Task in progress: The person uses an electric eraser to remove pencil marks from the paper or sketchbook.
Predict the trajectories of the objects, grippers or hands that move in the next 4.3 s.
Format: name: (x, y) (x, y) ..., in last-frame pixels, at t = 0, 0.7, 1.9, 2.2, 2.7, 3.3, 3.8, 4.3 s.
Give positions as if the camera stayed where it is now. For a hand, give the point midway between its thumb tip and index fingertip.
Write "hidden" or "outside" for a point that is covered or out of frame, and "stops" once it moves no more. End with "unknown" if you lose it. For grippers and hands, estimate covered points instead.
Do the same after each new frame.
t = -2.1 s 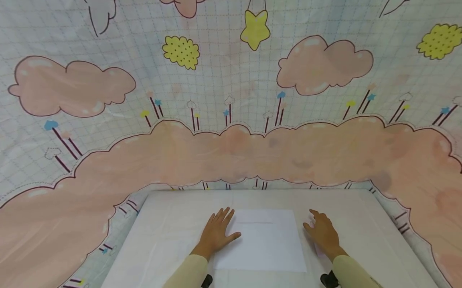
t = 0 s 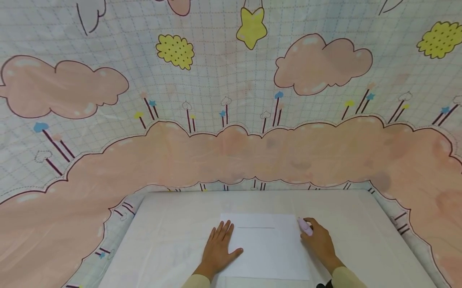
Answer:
lilac electric eraser: (305, 226) (292, 226) (287, 232) stops
right hand: (298, 227) (283, 224) (278, 231) stops

